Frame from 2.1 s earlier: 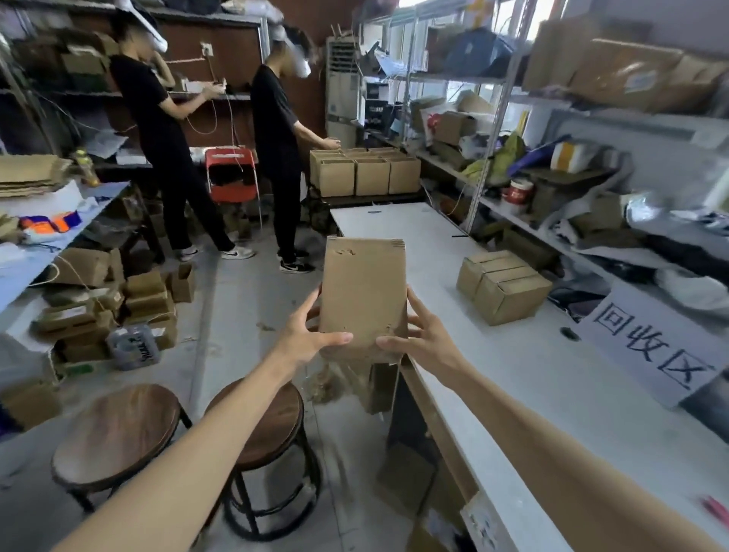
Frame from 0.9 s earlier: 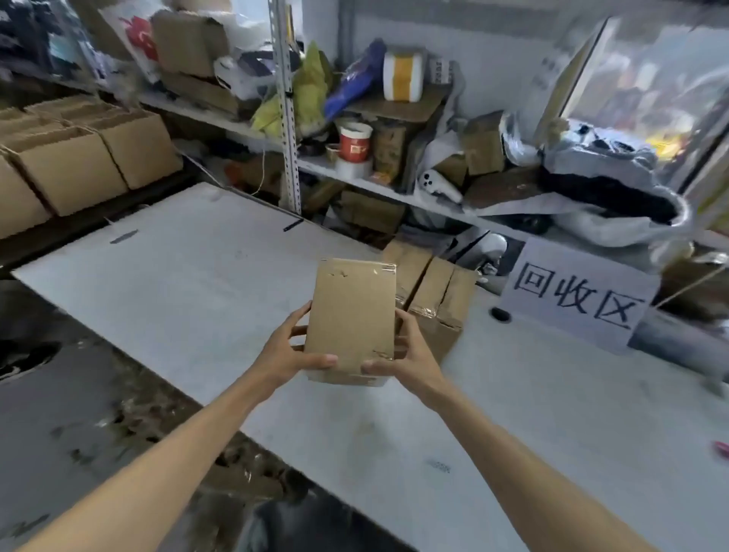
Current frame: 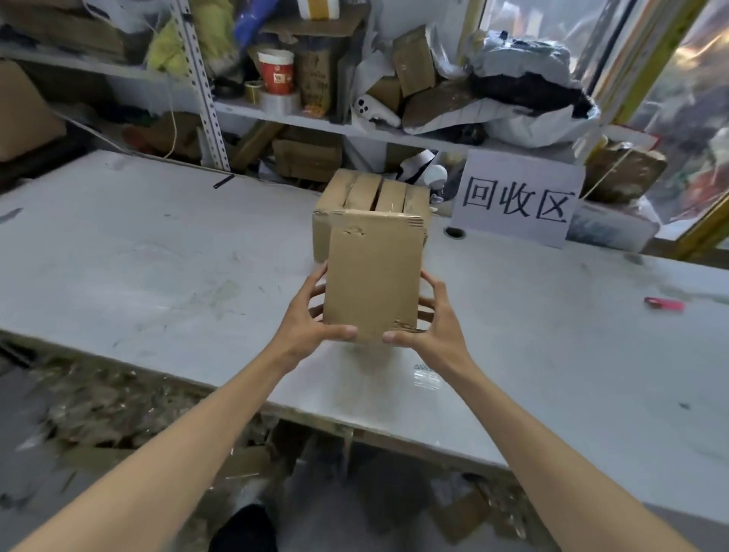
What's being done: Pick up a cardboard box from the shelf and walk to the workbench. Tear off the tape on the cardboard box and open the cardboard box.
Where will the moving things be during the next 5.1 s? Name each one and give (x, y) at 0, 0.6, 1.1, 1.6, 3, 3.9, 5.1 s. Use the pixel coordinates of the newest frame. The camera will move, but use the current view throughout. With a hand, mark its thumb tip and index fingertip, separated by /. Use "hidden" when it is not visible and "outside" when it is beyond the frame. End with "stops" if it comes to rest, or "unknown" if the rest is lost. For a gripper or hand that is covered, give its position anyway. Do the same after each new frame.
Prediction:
small brown cardboard box: (374, 279) (371, 312) (374, 312) (334, 285) (301, 292) (302, 293) (293, 297)
strip of clear packing tape: hidden hidden (374, 251) (350, 260) (321, 271) (311, 262) (318, 269)
left hand: (361, 333)/(331, 262) (348, 323)/(328, 288) (356, 309)/(338, 241) (344, 311)/(317, 218) (311, 317)/(304, 236) (292, 317)/(283, 241) (310, 318)/(303, 239)
right hand: (379, 335)/(416, 268) (383, 333)/(417, 308) (399, 335)/(415, 287) (366, 281)/(365, 258) (334, 308)/(345, 285) (350, 289)/(345, 289) (336, 310)/(331, 308)

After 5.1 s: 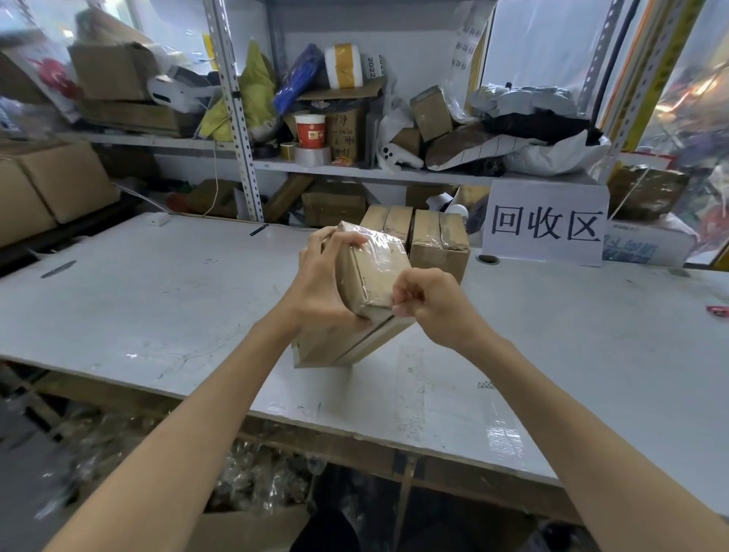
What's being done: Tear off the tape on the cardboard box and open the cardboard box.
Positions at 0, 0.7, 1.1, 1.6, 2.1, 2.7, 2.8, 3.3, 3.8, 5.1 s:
small brown cardboard box: (358, 298) (356, 304) (355, 307) (351, 308) (352, 309) (355, 309) (350, 310) (362, 309) (370, 315) (348, 304)
strip of clear packing tape: (382, 267) (386, 275) (397, 287) (397, 287) (391, 282) (391, 282) (380, 279) (390, 280) (415, 289) (409, 278)
left hand: (377, 317)/(365, 240) (390, 310)/(367, 234) (403, 318)/(381, 232) (379, 294)/(349, 231) (374, 303)/(351, 233) (380, 287)/(356, 235) (375, 270)/(354, 236) (385, 285)/(370, 235) (424, 297)/(396, 245) (383, 304)/(326, 238)
right hand: (399, 311)/(397, 307) (383, 300)/(392, 295) (388, 284)/(399, 286) (409, 298)/(412, 301) (408, 258)/(435, 252) (406, 261)/(400, 273) (382, 271)/(393, 269) (388, 292)/(406, 288) (415, 301)/(420, 299) (411, 274)/(424, 271)

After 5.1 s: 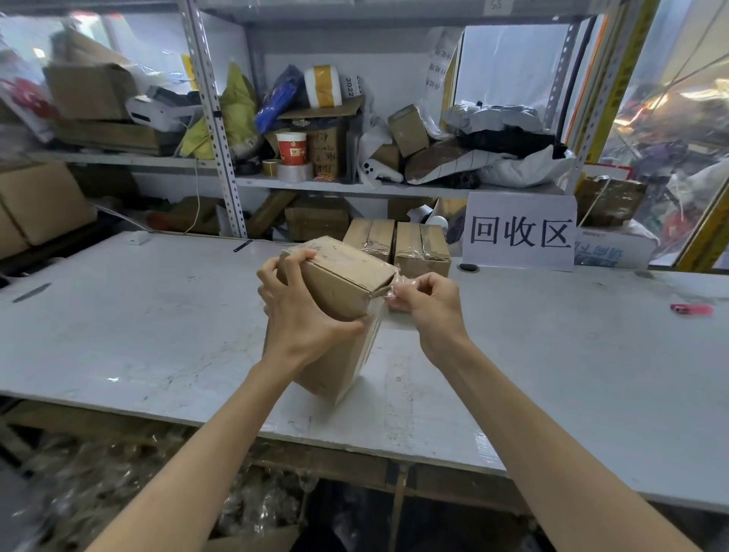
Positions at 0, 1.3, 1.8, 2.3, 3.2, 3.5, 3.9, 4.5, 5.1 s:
small brown cardboard box: (335, 316) (324, 345) stops
strip of clear packing tape: (393, 289) (373, 306) (376, 312) (373, 308) (375, 316) (375, 315) (379, 314) (374, 314) (378, 302)
left hand: (370, 315)/(312, 253) (367, 319)/(317, 257) (369, 317)/(319, 255) (371, 315)/(317, 254) (372, 309)/(333, 256) (378, 321)/(339, 255) (374, 322)/(336, 255) (378, 317)/(330, 252) (385, 328)/(331, 258)
right hand: (395, 285)/(407, 282) (382, 301)/(380, 299) (383, 307)/(382, 296) (377, 304)/(384, 297) (366, 304)/(381, 300) (363, 302)/(375, 297) (365, 301)/(382, 297) (378, 300)/(381, 303) (375, 289)/(383, 292)

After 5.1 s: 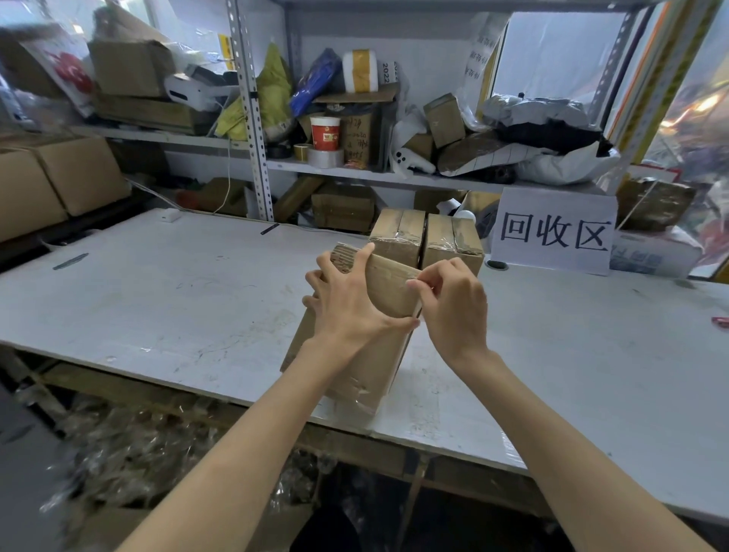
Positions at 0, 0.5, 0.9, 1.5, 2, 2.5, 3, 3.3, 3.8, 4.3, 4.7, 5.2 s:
small brown cardboard box: (355, 332) (359, 331) (359, 330) (373, 316) (373, 309) (373, 310) (378, 307) (382, 308) (360, 313) (374, 314) (361, 311) (357, 320)
strip of clear packing tape: (415, 291) (418, 294) (423, 298) (426, 287) (425, 311) (418, 325) (431, 324) (437, 325) (413, 306) (420, 308) (398, 310) (406, 297)
left hand: (420, 318)/(368, 243) (425, 310)/(368, 243) (423, 309)/(369, 244) (414, 287)/(355, 243) (388, 305)/(361, 247) (417, 310)/(368, 244) (415, 304)/(375, 243) (424, 305)/(378, 244) (394, 293)/(345, 246) (381, 319)/(348, 255) (374, 275)/(311, 239) (390, 307)/(332, 232)
right hand: (413, 278)/(420, 281) (427, 285)/(427, 292) (426, 285)/(423, 288) (422, 276)/(436, 251) (433, 303)/(433, 295) (421, 298)/(427, 281) (424, 271)/(435, 275) (441, 279)/(432, 279) (428, 293)/(426, 292) (404, 301)/(421, 283) (414, 313)/(413, 314) (409, 285)/(416, 266)

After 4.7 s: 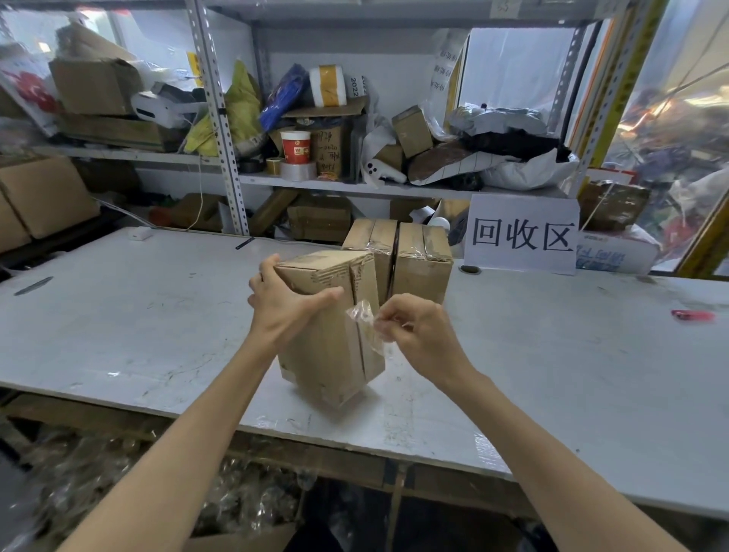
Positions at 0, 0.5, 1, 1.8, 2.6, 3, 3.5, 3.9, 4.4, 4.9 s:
small brown cardboard box: (330, 323) (325, 333) (317, 320) (318, 314) (329, 314) (324, 310) (313, 301) (307, 301) (313, 302) (318, 302)
strip of clear packing tape: (364, 321) (373, 308) (347, 317) (341, 334) (355, 339) (351, 336) (350, 355) (343, 351) (345, 358) (356, 357)
left hand: (340, 288)/(279, 254) (357, 318)/(298, 246) (336, 313)/(274, 261) (328, 310)/(273, 270) (338, 341)/(285, 281) (330, 331)/(282, 284) (324, 319)/(271, 287) (326, 321)/(268, 288) (330, 321)/(270, 287) (343, 319)/(275, 290)
right hand: (380, 323)/(379, 324) (375, 296)/(381, 276) (364, 311)/(355, 315) (345, 339)/(343, 339) (360, 331)/(361, 324) (353, 326)/(350, 303) (364, 350)/(344, 354) (339, 340)/(334, 337) (347, 359)/(347, 350) (368, 352)/(351, 351)

